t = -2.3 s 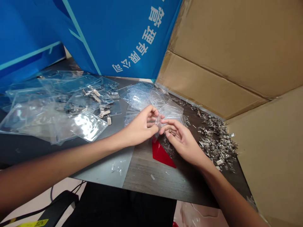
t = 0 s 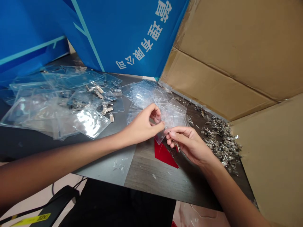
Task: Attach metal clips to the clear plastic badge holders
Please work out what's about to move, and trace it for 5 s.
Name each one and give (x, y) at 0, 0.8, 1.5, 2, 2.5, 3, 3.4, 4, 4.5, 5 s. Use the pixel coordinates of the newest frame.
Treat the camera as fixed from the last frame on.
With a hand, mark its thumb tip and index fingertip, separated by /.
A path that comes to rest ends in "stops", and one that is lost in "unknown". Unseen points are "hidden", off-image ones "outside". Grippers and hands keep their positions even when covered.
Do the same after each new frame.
clear plastic badge holder: (160, 129) (162, 130) (163, 125) (163, 124) (163, 124) (162, 124) (161, 124) (165, 120) (125, 80) hidden
metal badge clip: (175, 141) (171, 134) (174, 129) (176, 130) (177, 130) (177, 130) (174, 130) (177, 131) hidden hidden
left hand: (164, 125)/(160, 118) (168, 126)/(162, 117) (170, 127)/(162, 115) (167, 128)/(164, 114) (170, 127)/(169, 127) (169, 128)/(169, 128) (168, 127)/(168, 128) (174, 132)/(167, 112) (135, 89)/(127, 71) (100, 79)/(93, 72)
right hand: (168, 133)/(165, 133) (168, 135)/(169, 132) (173, 131)/(173, 125) (170, 135)/(173, 126) (170, 134)/(174, 128) (168, 132)/(172, 129) (167, 133)/(171, 129) (169, 133)/(174, 131) (193, 121)/(190, 118) (195, 123)/(191, 122)

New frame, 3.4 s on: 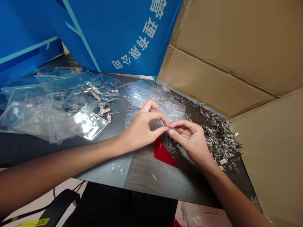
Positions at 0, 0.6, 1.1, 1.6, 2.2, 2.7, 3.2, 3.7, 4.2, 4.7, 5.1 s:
clear plastic badge holder: (159, 124) (163, 119) (121, 80) hidden hidden hidden hidden hidden hidden hidden hidden
clear plastic badge holder: hidden hidden hidden hidden (133, 94) (133, 94) (135, 98) (138, 100) (132, 97) (164, 112) (160, 128)
metal badge clip: hidden hidden hidden hidden hidden hidden hidden hidden hidden (180, 122) (174, 129)
left hand: (167, 126)/(167, 127) (173, 132)/(165, 111) (131, 89)/(123, 70) (96, 79)/(89, 73) (108, 97)/(110, 96) (124, 96)/(124, 93) (132, 99)/(135, 99) (138, 100)/(141, 98) (132, 94)/(131, 90) (155, 110)/(155, 107) (163, 128)/(164, 116)
right hand: (165, 133)/(170, 129) (168, 133)/(173, 130) (192, 119)/(189, 116) (194, 121)/(190, 121) (192, 123)/(189, 124) (191, 123)/(188, 124) (190, 122)/(187, 124) (189, 123)/(186, 124) (191, 120)/(189, 122) (178, 124)/(175, 116) (171, 132)/(165, 130)

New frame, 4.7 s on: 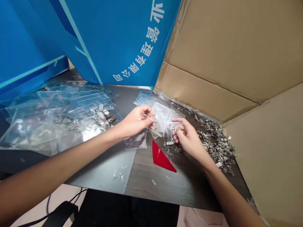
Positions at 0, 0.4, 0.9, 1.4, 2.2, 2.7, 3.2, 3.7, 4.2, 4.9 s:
clear plastic badge holder: (161, 120) (158, 135) (161, 132) (160, 133) (159, 137) (160, 137) (160, 133) (159, 130) (158, 131) (157, 134)
metal badge clip: (176, 129) (171, 136) (170, 134) (169, 137) (168, 138) (170, 138) (173, 142) stops
left hand: (153, 119)/(153, 116) (161, 135)/(161, 123) (159, 127)/(163, 115) (162, 130)/(160, 117) (165, 133)/(161, 120) (168, 136)/(164, 116) (169, 138)/(163, 116) (167, 135)/(162, 118) (169, 137)/(160, 120) (168, 138)/(166, 129)
right hand: (175, 131)/(172, 124) (168, 139)/(163, 137) (168, 133)/(163, 135) (167, 135)/(167, 142) (165, 138)/(164, 143) (169, 138)/(166, 125) (167, 142)/(165, 126) (167, 139)/(164, 126) (167, 142)/(162, 129) (170, 139)/(167, 125)

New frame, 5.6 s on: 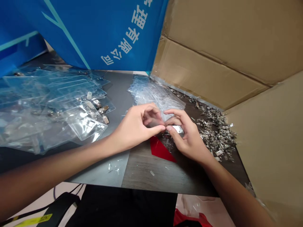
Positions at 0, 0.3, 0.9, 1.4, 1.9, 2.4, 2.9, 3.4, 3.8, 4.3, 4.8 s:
clear plastic badge holder: (156, 122) (156, 117) (107, 77) hidden hidden hidden hidden hidden hidden hidden hidden
clear plastic badge holder: (131, 124) (131, 124) (131, 124) (131, 124) (133, 126) (136, 114) (165, 117) (165, 115) (165, 117) (166, 122) (160, 124)
metal badge clip: hidden hidden hidden hidden hidden (201, 105) (176, 118) (176, 121) (176, 123) (173, 124) (169, 126)
left hand: (165, 129)/(160, 122) (165, 128)/(154, 95) (130, 78)/(119, 69) (110, 70)/(93, 67) (142, 122)/(138, 116) (144, 104)/(139, 103) (157, 113)/(158, 112) (154, 112)/(148, 113) (156, 118)/(164, 101) (158, 115)/(160, 119) (165, 126)/(162, 117)
right hand: (168, 127)/(163, 114) (165, 132)/(159, 116) (191, 108)/(190, 105) (193, 111)/(193, 110) (194, 111)/(194, 110) (198, 108)/(196, 105) (183, 123)/(182, 119) (170, 127)/(166, 127) (167, 123)/(165, 127) (174, 116)/(172, 123) (165, 123)/(161, 130)

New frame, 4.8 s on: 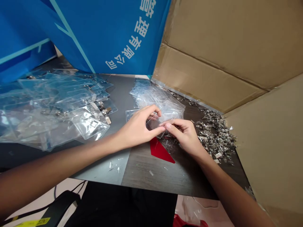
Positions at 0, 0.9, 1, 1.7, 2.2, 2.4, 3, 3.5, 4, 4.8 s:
clear plastic badge holder: (160, 125) (158, 124) (158, 123) (157, 123) (157, 125) (158, 125) (157, 123) (156, 122) (156, 122) (152, 112)
metal badge clip: (168, 127) (169, 125) (169, 125) (168, 122) (172, 126) (173, 127) (168, 126) (168, 126) (169, 126) (160, 124)
left hand: (164, 127)/(162, 119) (157, 122)/(155, 107) (156, 121)/(154, 107) (158, 123)/(152, 108) (161, 125)/(155, 110) (162, 126)/(155, 110) (160, 124)/(153, 106) (163, 128)/(155, 103) (162, 127)/(155, 105) (157, 115)/(150, 91)
right hand: (164, 124)/(161, 131) (164, 130)/(162, 120) (164, 129)/(162, 120) (165, 121)/(166, 121) (163, 126)/(166, 128) (165, 126)/(167, 128) (164, 126)/(164, 127) (164, 129)/(161, 124) (161, 127)/(160, 127) (166, 127)/(161, 111)

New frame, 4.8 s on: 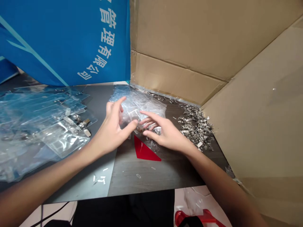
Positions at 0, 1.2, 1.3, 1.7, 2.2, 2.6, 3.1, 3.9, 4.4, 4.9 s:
clear plastic badge holder: hidden (118, 130) (115, 127) (124, 128) (130, 129) (129, 140) (134, 131) (134, 129) (131, 131) (132, 130)
metal badge clip: hidden hidden hidden (172, 116) (169, 116) (172, 110) (147, 127) (149, 126) (147, 122) (145, 128)
left hand: (135, 120)/(126, 98) (120, 124)/(119, 121) (120, 120)/(119, 121) (131, 118)/(130, 121) (135, 130)/(135, 123) (137, 130)/(135, 133) (130, 120)/(135, 125) (137, 128)/(133, 122) (138, 127)/(133, 117) (139, 126)/(131, 116)
right hand: (146, 129)/(139, 115) (180, 110)/(181, 107) (180, 109)/(180, 106) (174, 113)/(174, 114) (169, 117)/(169, 119) (170, 112)/(169, 110) (142, 127)/(147, 134) (146, 126)/(142, 130) (146, 123)/(145, 134) (141, 129)/(141, 136)

